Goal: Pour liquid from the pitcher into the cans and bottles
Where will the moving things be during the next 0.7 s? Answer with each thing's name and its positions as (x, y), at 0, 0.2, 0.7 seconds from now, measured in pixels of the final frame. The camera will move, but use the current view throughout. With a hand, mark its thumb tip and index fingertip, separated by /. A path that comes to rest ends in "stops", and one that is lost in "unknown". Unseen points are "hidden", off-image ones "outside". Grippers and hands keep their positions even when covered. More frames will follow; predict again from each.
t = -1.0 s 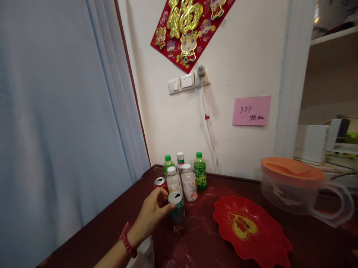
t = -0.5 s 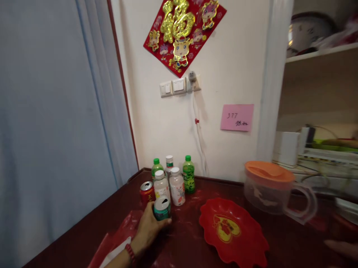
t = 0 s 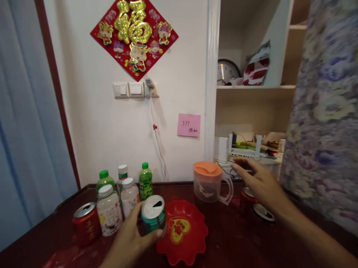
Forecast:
teal green can: (153, 216) (173, 213) (175, 222)
left hand: (161, 227)/(153, 203) (180, 223)/(174, 201) (179, 237)/(175, 213)
right hand: (233, 165)/(232, 162) (223, 165)/(226, 165) (226, 181)/(224, 192)

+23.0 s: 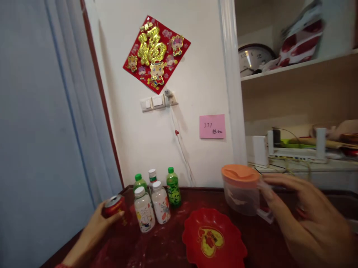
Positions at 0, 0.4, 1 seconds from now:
red can with gold lettering: (115, 210) (145, 215) (204, 226)
right hand: (268, 191)/(263, 181) (266, 182)/(274, 178) (265, 197)/(263, 203)

